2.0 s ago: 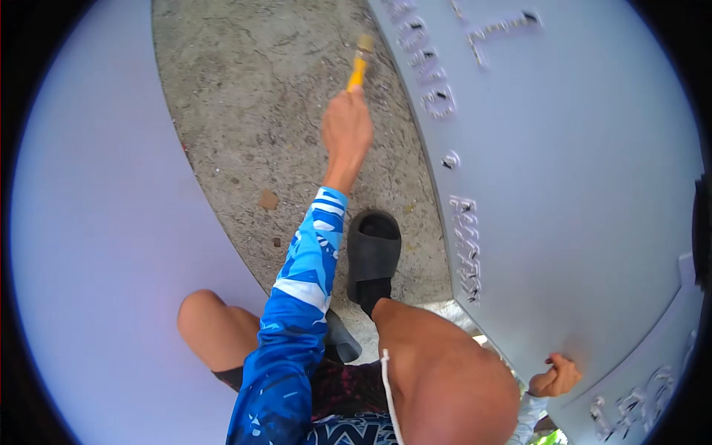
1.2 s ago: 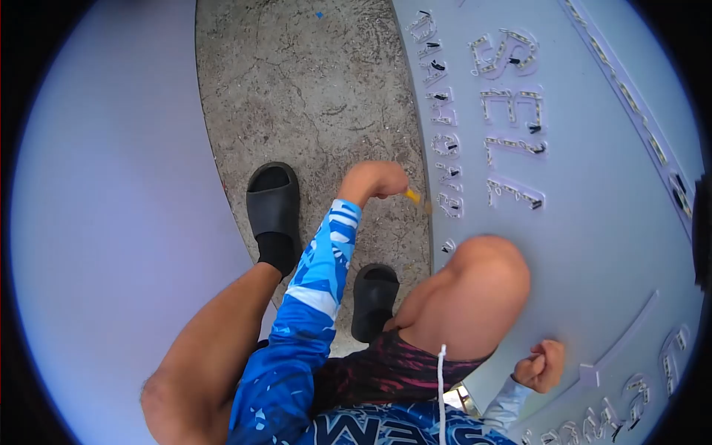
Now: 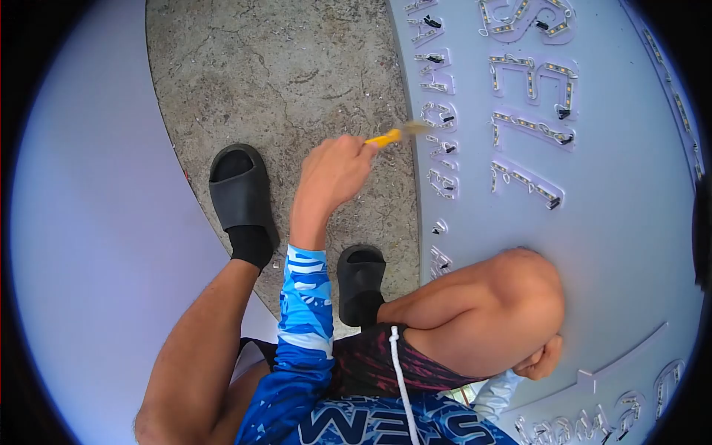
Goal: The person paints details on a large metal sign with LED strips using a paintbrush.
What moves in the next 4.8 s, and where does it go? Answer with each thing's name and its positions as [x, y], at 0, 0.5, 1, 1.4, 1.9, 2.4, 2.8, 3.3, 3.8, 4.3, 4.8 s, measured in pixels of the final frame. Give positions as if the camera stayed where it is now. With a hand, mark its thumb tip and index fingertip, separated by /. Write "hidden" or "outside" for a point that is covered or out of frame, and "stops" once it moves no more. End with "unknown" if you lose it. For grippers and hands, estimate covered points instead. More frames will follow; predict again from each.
yellow-handled paintbrush: [392, 137] [368, 174] [417, 201] [415, 207] [424, 205] [395, 190] [431, 219] [417, 153] [416, 203] [401, 191] [413, 191]
left hand: [380, 149]/[364, 164] [362, 180]/[351, 190] [386, 209]/[373, 219] [390, 211]/[379, 219] [400, 215]/[388, 224] [380, 196]/[363, 206] [401, 228]/[383, 238] [397, 167]/[378, 189] [402, 216]/[382, 229] [393, 200]/[370, 213] [402, 188]/[369, 195]
right hand: [548, 347]/[539, 342] [547, 345]/[541, 335] [530, 351]/[526, 342] [558, 346]/[553, 340] [554, 352]/[549, 346] [556, 354]/[551, 349] [541, 355]/[539, 350] [558, 353]/[555, 350] [531, 364]/[531, 360] [535, 364]/[537, 361] [534, 371]/[536, 366]

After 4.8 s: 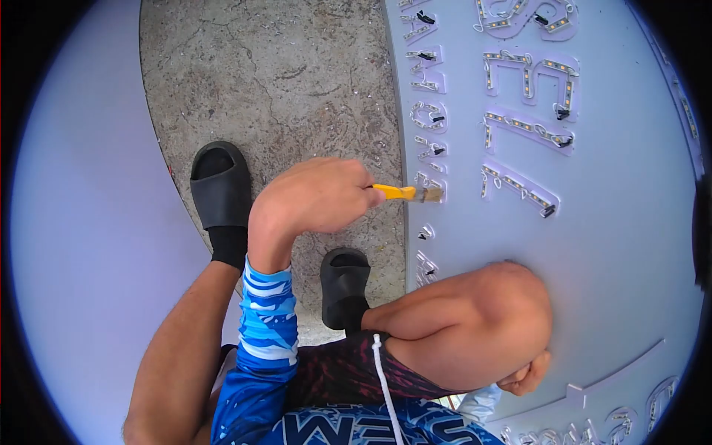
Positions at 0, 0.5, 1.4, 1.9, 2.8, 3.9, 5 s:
yellow-handled paintbrush: [397, 194] [396, 166] [445, 61] [420, 19] [632, 89] outside [433, 64]
left hand: [385, 190]/[351, 197] [377, 165]/[347, 176] [411, 78]/[380, 111] [391, 38]/[352, 73] [630, 85]/[610, 51] outside [365, 92]/[375, 70]
right hand: [522, 383]/[523, 378] [532, 382]/[534, 378] [532, 391]/[536, 386] [515, 396]/[521, 392] [507, 397]/[509, 386] [504, 413]/[511, 366] [497, 387]/[515, 336]

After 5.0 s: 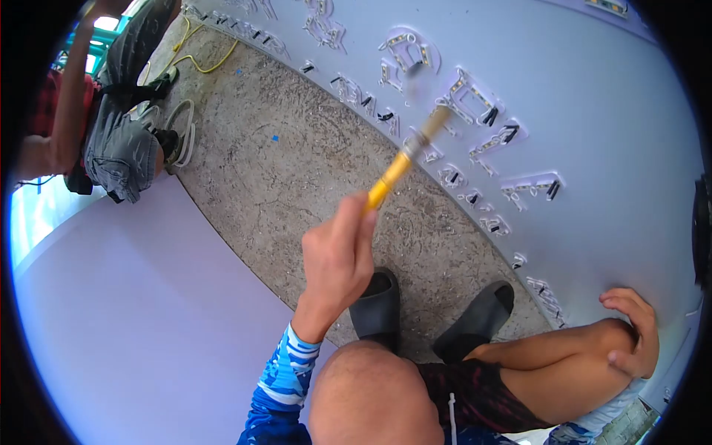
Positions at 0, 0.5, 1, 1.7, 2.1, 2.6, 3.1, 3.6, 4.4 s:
yellow-handled paintbrush: [394, 172] [397, 197] [334, 137] [440, 203] [452, 190] [385, 113] [269, 57] [381, 79] [284, 63]
left hand: [372, 221]/[367, 206] [379, 214]/[379, 202] [331, 191]/[327, 174] [402, 232]/[408, 215] [412, 218]/[411, 199] [347, 163]/[345, 151] [256, 109]/[269, 97] [328, 101]/[338, 100] [280, 105]/[296, 101]
right hand: [610, 363]/[611, 304] [611, 358]/[614, 297] [613, 358]/[611, 298] [611, 351]/[612, 291] [611, 347]/[606, 289] [610, 351]/[604, 293] [617, 348]/[605, 293] [614, 341]/[599, 292] [613, 339]/[598, 291]

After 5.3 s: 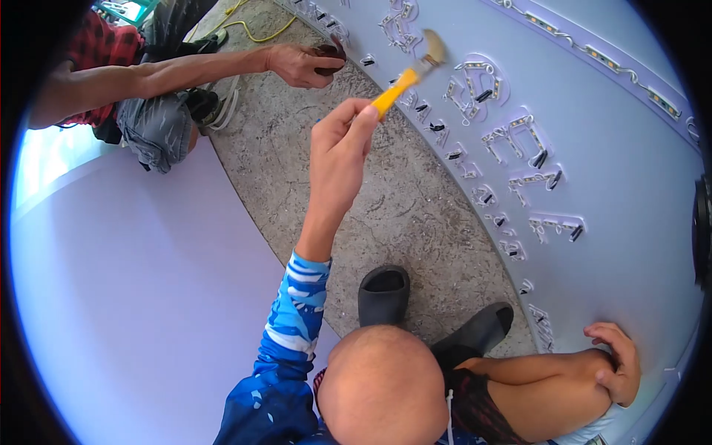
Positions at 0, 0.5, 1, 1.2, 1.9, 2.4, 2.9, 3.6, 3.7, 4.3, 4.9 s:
yellow-handled paintbrush: [396, 90] [375, 91] [395, 122] [366, 98] [359, 113] [392, 152] [396, 148] [411, 163] [400, 157] [416, 187] [425, 173]
left hand: [371, 107]/[383, 116] [351, 118]/[350, 116] [375, 134]/[377, 144] [345, 125]/[356, 134] [346, 134]/[354, 139] [374, 163]/[372, 156] [380, 172]/[376, 161] [395, 187]/[391, 177] [390, 183]/[385, 173] [404, 198]/[403, 190] [408, 197]/[408, 187]

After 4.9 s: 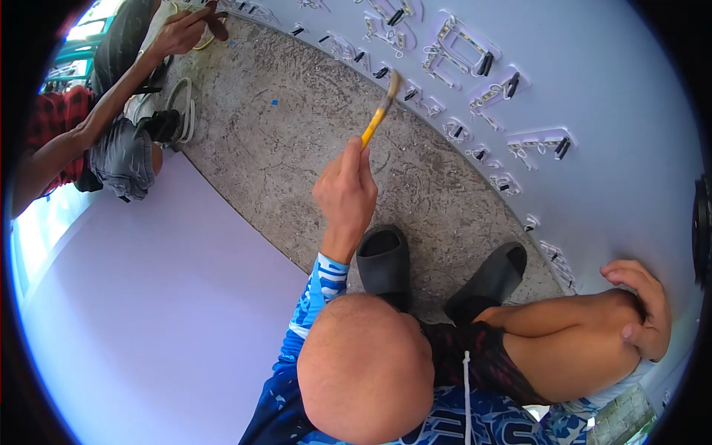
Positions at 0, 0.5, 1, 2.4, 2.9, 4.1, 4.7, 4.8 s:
yellow-handled paintbrush: [375, 121] [366, 126] [388, 148] [396, 132] [417, 152] [402, 157] [298, 79] [284, 79]
left hand: [363, 152]/[360, 141] [351, 157]/[346, 145] [375, 176]/[371, 164] [370, 166]/[370, 152] [387, 177]/[391, 164] [384, 183]/[381, 168] [276, 101]/[283, 97] [278, 96]/[284, 96]
right hand: [627, 339]/[615, 276] [628, 338]/[613, 279] [629, 337]/[614, 276] [630, 337]/[615, 276] [629, 339]/[615, 277] [640, 346]/[617, 349] [638, 344]/[609, 341] [632, 340]/[608, 343]

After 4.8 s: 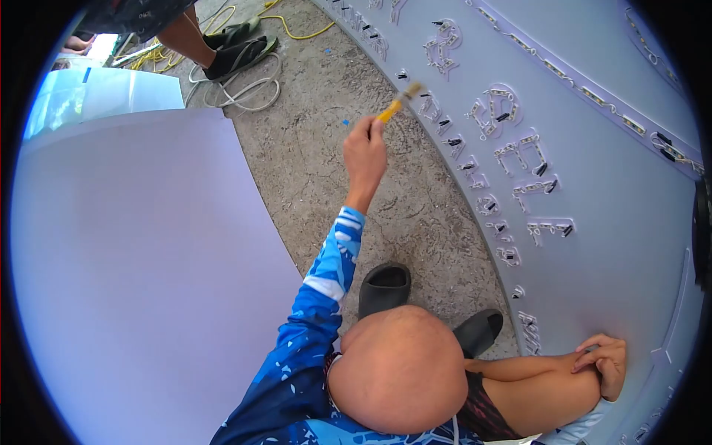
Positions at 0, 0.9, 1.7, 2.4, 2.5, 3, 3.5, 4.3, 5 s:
yellow-handled paintbrush: [390, 111] [391, 95] [406, 55] [398, 71] [395, 71] [425, 129] [452, 137] [498, 130] [455, 84]
left hand: [382, 122]/[381, 123] [367, 113]/[376, 113] [381, 76]/[396, 78] [380, 86]/[384, 88] [376, 86]/[381, 88] [385, 117]/[393, 115] [424, 127]/[428, 132] [466, 54]/[445, 23] [436, 94]/[432, 84]
right hand: [599, 361]/[580, 367] [590, 351]/[575, 346] [557, 315]/[535, 328] [500, 311]/[466, 302] [487, 272]/[457, 262] [503, 190]/[499, 148] [485, 164]/[482, 149] [539, 145]/[526, 152] [544, 165]/[545, 152]

